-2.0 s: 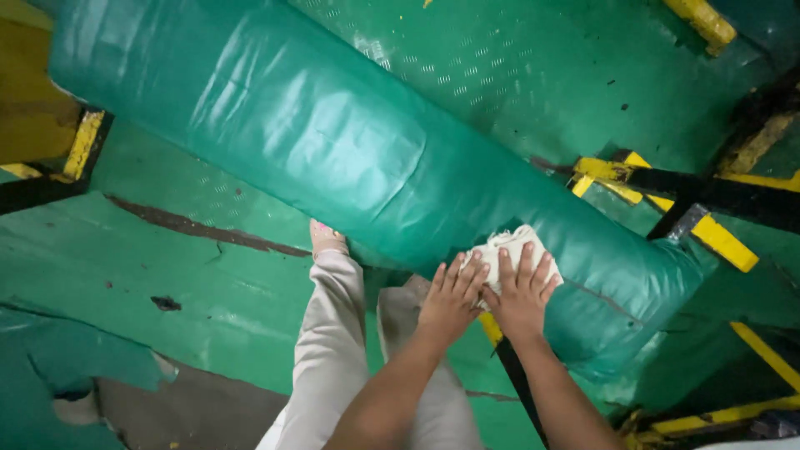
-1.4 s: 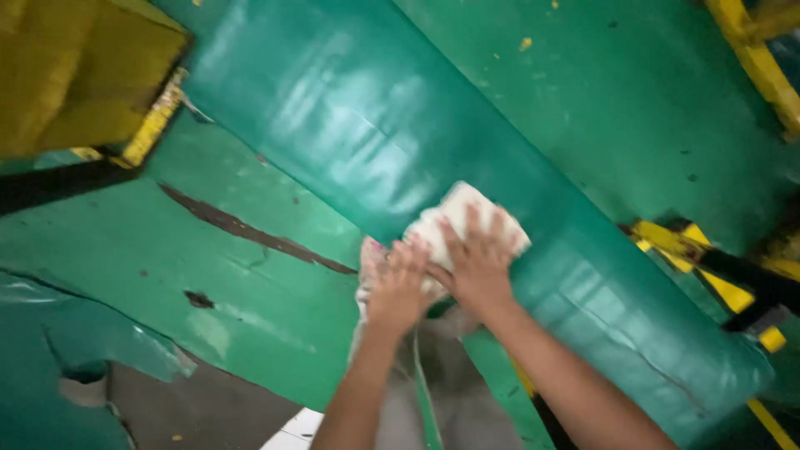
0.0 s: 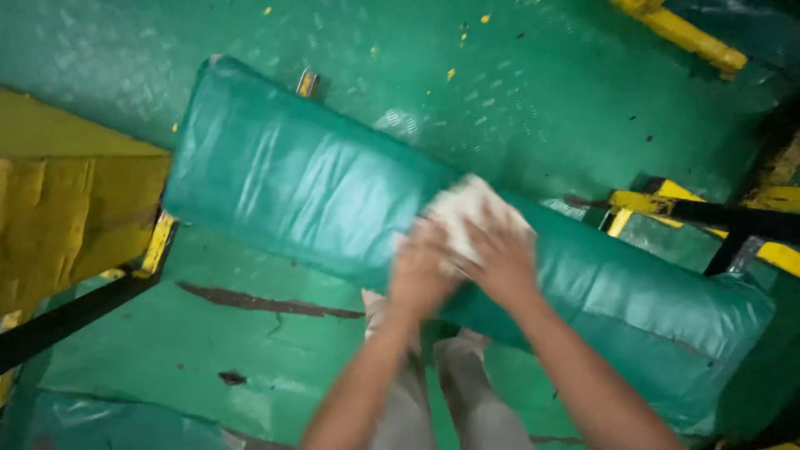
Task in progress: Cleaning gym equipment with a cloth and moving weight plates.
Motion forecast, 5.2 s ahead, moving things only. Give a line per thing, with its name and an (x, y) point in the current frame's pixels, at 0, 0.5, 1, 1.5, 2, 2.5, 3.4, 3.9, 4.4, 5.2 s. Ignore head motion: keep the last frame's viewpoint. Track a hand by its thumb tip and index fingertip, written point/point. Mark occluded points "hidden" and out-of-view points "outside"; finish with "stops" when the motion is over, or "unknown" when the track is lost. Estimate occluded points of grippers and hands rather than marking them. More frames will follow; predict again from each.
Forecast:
white cleaning cloth: (472, 222) (660, 320) (490, 372) (299, 443) outside outside outside outside outside outside
left hand: (456, 270)/(441, 226) (627, 343)/(641, 316) (484, 376)/(471, 344) (279, 422)/(290, 393) outside/(90, 434) outside outside outside outside outside
right hand: (454, 261)/(465, 215) (627, 343)/(655, 323) (505, 370)/(499, 341) outside/(316, 399) outside/(114, 403) outside outside outside outside outside

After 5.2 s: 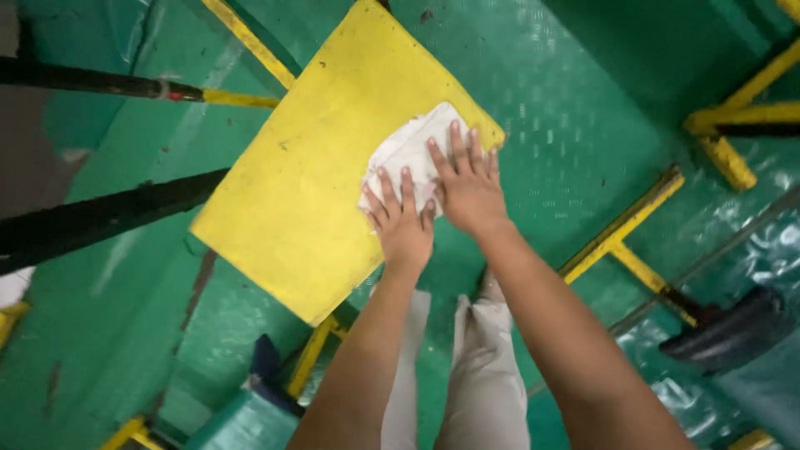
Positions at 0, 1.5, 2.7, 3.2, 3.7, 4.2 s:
white cleaning cloth: (412, 160) (325, 224) (480, 179) (717, 395) outside outside
left hand: (431, 203)/(406, 170) (345, 264)/(311, 244) (481, 225)/(490, 178) (771, 430)/(747, 331) outside outside
right hand: (435, 186)/(433, 137) (335, 248)/(311, 209) (491, 211)/(497, 183) (736, 400)/(715, 364) outside outside

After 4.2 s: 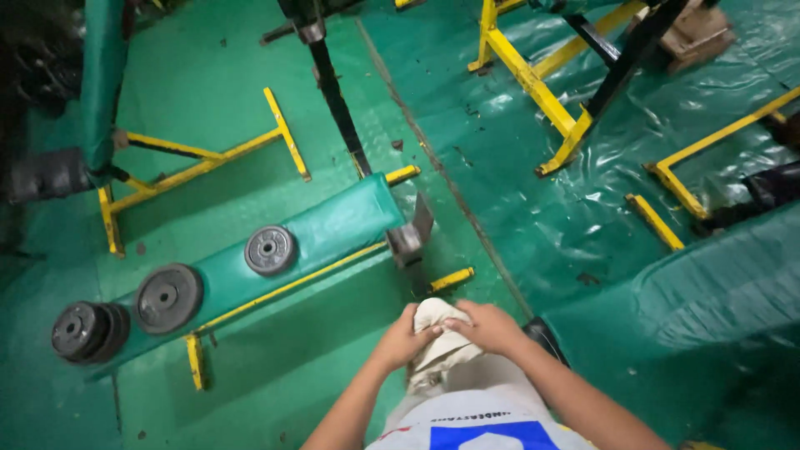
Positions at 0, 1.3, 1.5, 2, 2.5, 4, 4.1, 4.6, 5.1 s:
white cleaning cloth: (440, 337) (461, 88) (434, 59) outside outside outside outside hidden hidden
left hand: (441, 329)/(425, 308) (453, 73)/(441, 78) (421, 38)/(407, 43) outside outside outside outside outside outside
right hand: (446, 323)/(454, 307) (479, 80)/(473, 73) (448, 42)/(445, 43) outside outside outside outside outside outside

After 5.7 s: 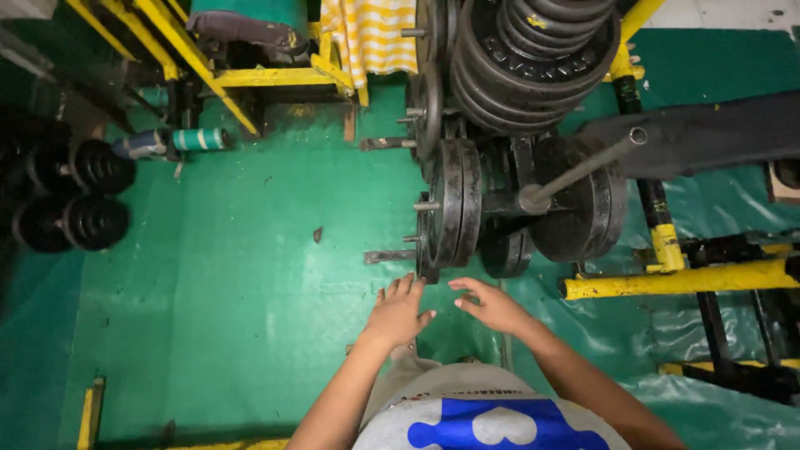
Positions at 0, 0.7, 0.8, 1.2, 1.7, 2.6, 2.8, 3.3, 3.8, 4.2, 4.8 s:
left hand: (431, 316)/(420, 278) (437, 310)/(431, 273) (445, 310)/(439, 274) (521, 304)/(512, 271) (648, 311)/(627, 279) (660, 232)/(658, 189) (654, 218)/(652, 173) (644, 177)/(633, 133) (619, 19)/outside (625, 18)/outside (603, 25)/outside
right hand: (457, 304)/(452, 284) (471, 303)/(467, 283) (479, 304)/(476, 284) (559, 309)/(553, 292) (677, 320)/(671, 309) (656, 252)/(645, 236) (654, 223)/(646, 208) (661, 103)/(653, 74) (589, 3)/outside outside (619, 0)/outside

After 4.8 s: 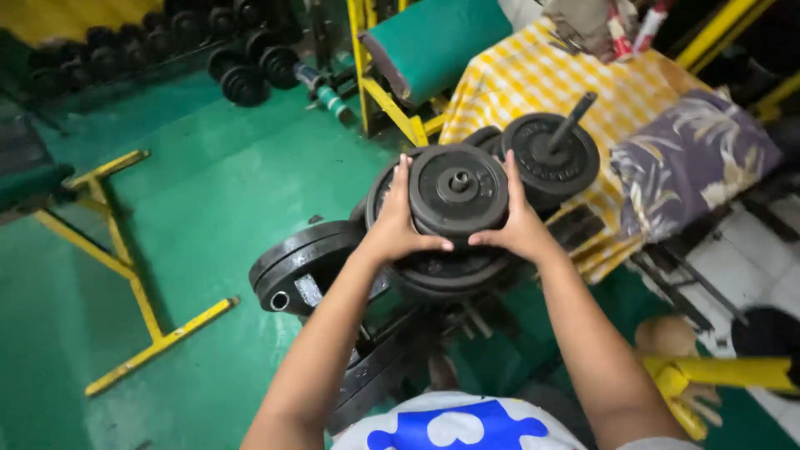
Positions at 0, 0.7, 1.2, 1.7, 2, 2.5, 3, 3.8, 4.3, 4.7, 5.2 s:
small black weight plate: (459, 188) (466, 158) (276, 295) (292, 309) (312, 320) (323, 329) (315, 325) (315, 325) (315, 325) hidden hidden
small black weight plate: hidden hidden (458, 197) (458, 197) (458, 197) (458, 197) (458, 197) (465, 190) (392, 226) (277, 311) (309, 324)
left hand: (448, 248)/(399, 157) (457, 256)/(381, 115) (302, 377)/(175, 294) (315, 380)/(208, 307) (330, 376)/(252, 316) (338, 376)/(280, 324) (389, 350)/(374, 307) (462, 249)/(410, 167) (407, 322)/(304, 210) (314, 386)/(183, 317) (333, 380)/(250, 324)
right hand: (469, 242)/(517, 153) (477, 256)/(567, 105) (324, 367)/(329, 233) (331, 369)/(332, 253) (341, 368)/(337, 274) (355, 360)/(335, 288) (427, 248)/(433, 220) (469, 249)/(527, 157) (420, 309)/(473, 182) (328, 374)/(331, 252) (342, 372)/(341, 280)

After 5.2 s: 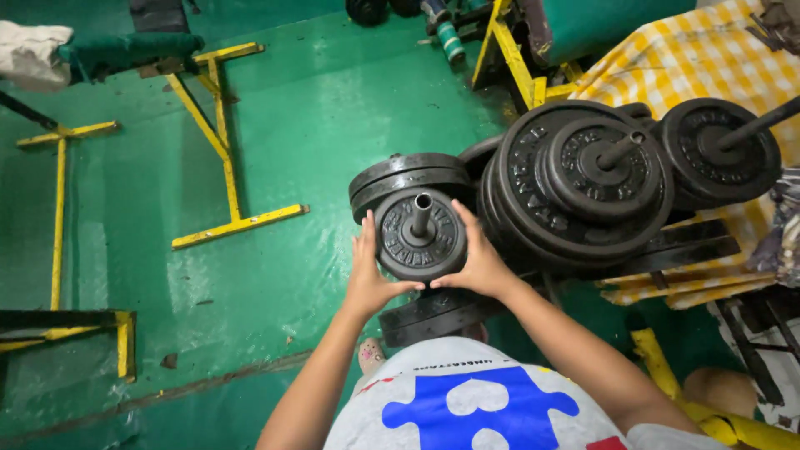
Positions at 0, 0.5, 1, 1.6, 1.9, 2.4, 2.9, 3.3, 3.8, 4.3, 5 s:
small black weight plate: (601, 164) (601, 164) (609, 168) (644, 143) (683, 127) (434, 205) (421, 236) stops
small black weight plate: hidden hidden hidden hidden hidden (597, 173) (597, 173) (597, 173) (597, 173) (592, 178) (650, 131)
left hand: (423, 291)/(368, 215) (436, 299)/(420, 250) (571, 225)/(562, 128) (616, 205)/(596, 96) (637, 228)/(641, 59) (442, 283)/(365, 183) (428, 291)/(374, 223) (434, 294)/(415, 245) (571, 233)/(574, 162) (576, 235)/(574, 128) (625, 195)/(660, 61)
right hand: (435, 287)/(460, 203) (459, 260)/(473, 203) (598, 224)/(688, 145) (629, 204)/(742, 127) (639, 222)/outside (450, 276)/(494, 175) (438, 286)/(457, 208) (451, 278)/(465, 210) (603, 213)/(685, 157) (584, 234)/(661, 152) (624, 200)/(735, 116)

